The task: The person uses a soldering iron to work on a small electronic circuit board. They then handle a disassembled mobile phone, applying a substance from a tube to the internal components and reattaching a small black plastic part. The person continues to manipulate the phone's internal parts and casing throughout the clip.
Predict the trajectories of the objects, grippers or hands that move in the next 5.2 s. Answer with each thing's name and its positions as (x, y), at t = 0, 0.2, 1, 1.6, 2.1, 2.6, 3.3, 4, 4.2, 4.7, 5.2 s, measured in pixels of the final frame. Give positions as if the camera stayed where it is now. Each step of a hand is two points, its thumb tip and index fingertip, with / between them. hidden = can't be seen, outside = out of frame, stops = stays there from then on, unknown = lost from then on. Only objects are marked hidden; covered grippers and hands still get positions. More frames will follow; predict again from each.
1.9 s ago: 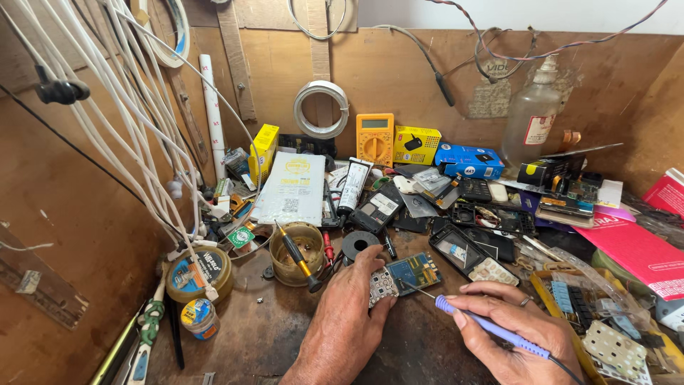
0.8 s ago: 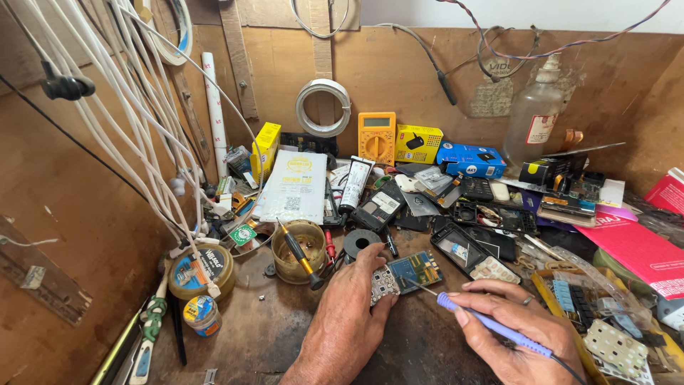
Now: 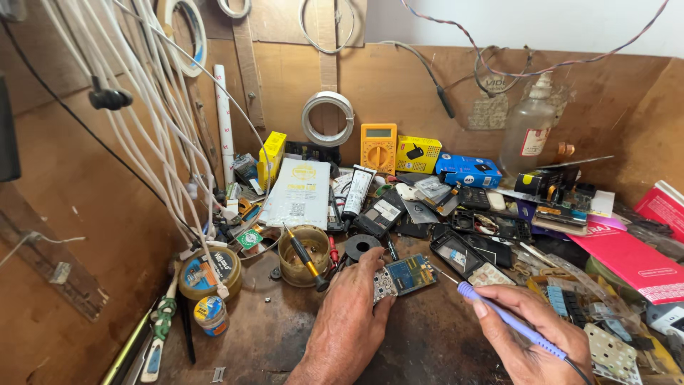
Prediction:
purple soldering iron: (500, 312) (502, 313) (489, 325) (478, 327) stops
right hand: (481, 309)/(484, 290) (484, 311)/(485, 292) (471, 320)/(470, 307) (456, 325)/(457, 307) (459, 323)/(457, 306) (458, 326)/(456, 309) (456, 326)/(455, 309) (459, 328)/(457, 309) stops

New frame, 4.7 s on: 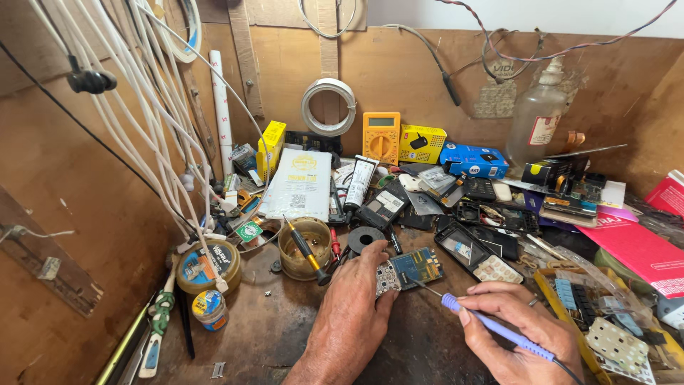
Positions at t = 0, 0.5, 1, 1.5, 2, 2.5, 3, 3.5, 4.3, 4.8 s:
purple soldering iron: (485, 322) (483, 320) (488, 324) (482, 322) (488, 315) (495, 315) (504, 314) (508, 301) (447, 247) (460, 241)
left hand: (392, 294)/(381, 243) (392, 295)/(381, 244) (392, 295)/(381, 244) (390, 296)/(382, 249) (390, 296)/(381, 247) (392, 300)/(381, 247) (403, 305)/(383, 249) (397, 296)/(389, 256) (397, 293)/(389, 247) (398, 291)/(387, 243)
right hand: (464, 316)/(465, 301) (463, 317)/(464, 298) (467, 321)/(465, 305) (462, 317)/(462, 301) (471, 312)/(472, 297) (476, 311)/(481, 294) (484, 308)/(487, 293) (488, 292)/(474, 268) (427, 271)/(425, 248) (446, 265)/(443, 252)

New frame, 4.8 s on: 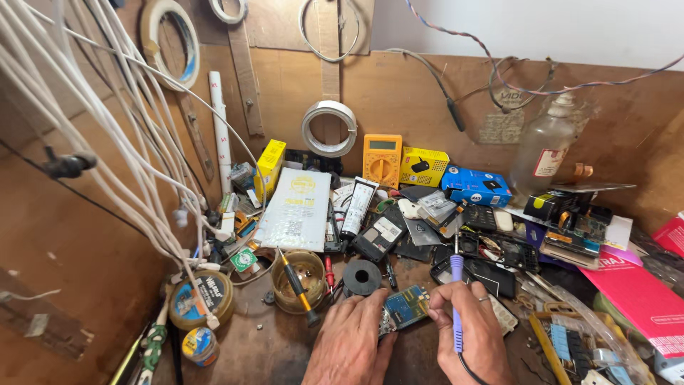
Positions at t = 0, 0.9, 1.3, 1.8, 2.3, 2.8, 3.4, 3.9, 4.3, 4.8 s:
purple soldering iron: (457, 289) (448, 303) (483, 318) (500, 338) outside outside outside stops
blue phone circuit board: (401, 310) (401, 314) (398, 329) (398, 331) (402, 328) (402, 328) (402, 328) (399, 325) (408, 306) (428, 283)
left hand: (391, 338)/(382, 287) (387, 348)/(382, 297) (398, 367)/(381, 311) (387, 338)/(378, 328) outside/(663, 335) outside (399, 341)/(398, 300) (385, 361)/(372, 303) (399, 339)/(372, 278) (439, 331)/(409, 264)
right hand: (442, 313)/(439, 301) (444, 331)/(436, 319) (447, 321)/(459, 316) (487, 323)/(475, 294) outside outside outside (482, 348)/outside (441, 317)/(439, 331) (437, 298)/(430, 301)

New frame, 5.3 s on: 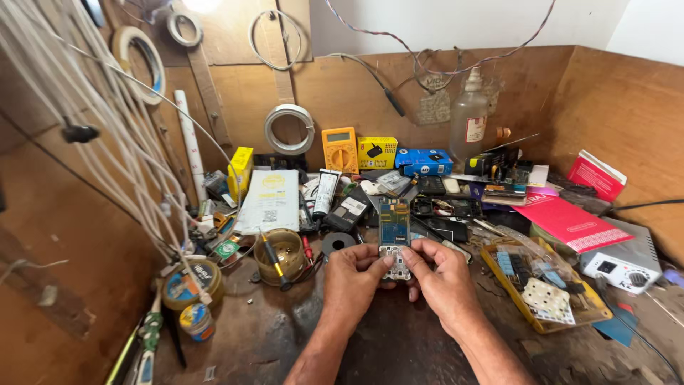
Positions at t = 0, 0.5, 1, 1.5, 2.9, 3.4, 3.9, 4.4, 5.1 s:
blue phone circuit board: (394, 240) (400, 244) (407, 236) (382, 242) (432, 236) (471, 226) (476, 226) (456, 231) (410, 260)
black phone front casing with keypad: (449, 249) (449, 249) (449, 249) (449, 249) (449, 249) (435, 245) (412, 232) (408, 264) (395, 266)
left hand: (391, 256)/(392, 251) (392, 255)/(392, 253) (393, 250)/(386, 245) (386, 249)/(384, 261) (374, 236)/(379, 243) (415, 236)/(399, 224) (390, 210)/(390, 213) (392, 235)/(402, 225) (371, 231)/(391, 222)
right hand: (403, 252)/(398, 257) (408, 257)/(401, 256) (412, 254)/(417, 246) (391, 276)/(396, 256) (431, 261)/(450, 241) (460, 247)/(484, 232) (466, 248)/(493, 234) (448, 253)/(472, 238) (407, 284)/(431, 258)

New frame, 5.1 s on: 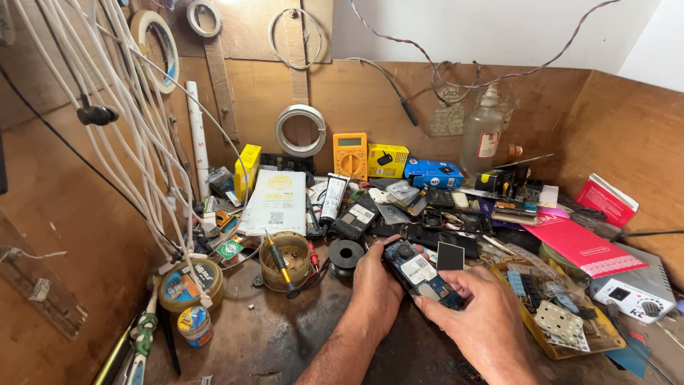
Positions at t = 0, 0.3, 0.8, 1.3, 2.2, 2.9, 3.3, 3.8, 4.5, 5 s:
blue phone circuit board: (420, 275) (418, 275) (417, 272) (414, 273) (414, 276) (410, 262) (412, 262) (405, 262) (411, 246) (411, 241)
left hand: (380, 243)/(400, 235) (382, 243)/(400, 235) (382, 244)/(403, 238) (379, 240)/(403, 239) (400, 255)/(397, 236) (376, 241)/(410, 238) (378, 243)/(412, 240) (373, 242)/(405, 238) (386, 230)/(395, 224) (388, 231)/(394, 229)
right hand: (419, 301)/(443, 275) (413, 300)/(436, 274) (417, 296)/(434, 285) (409, 299)/(438, 276) (461, 307)/(468, 311) (458, 293)/(455, 301) (455, 289)/(446, 288) (436, 295)/(440, 270) (435, 262)/(435, 248) (428, 292)/(438, 271)

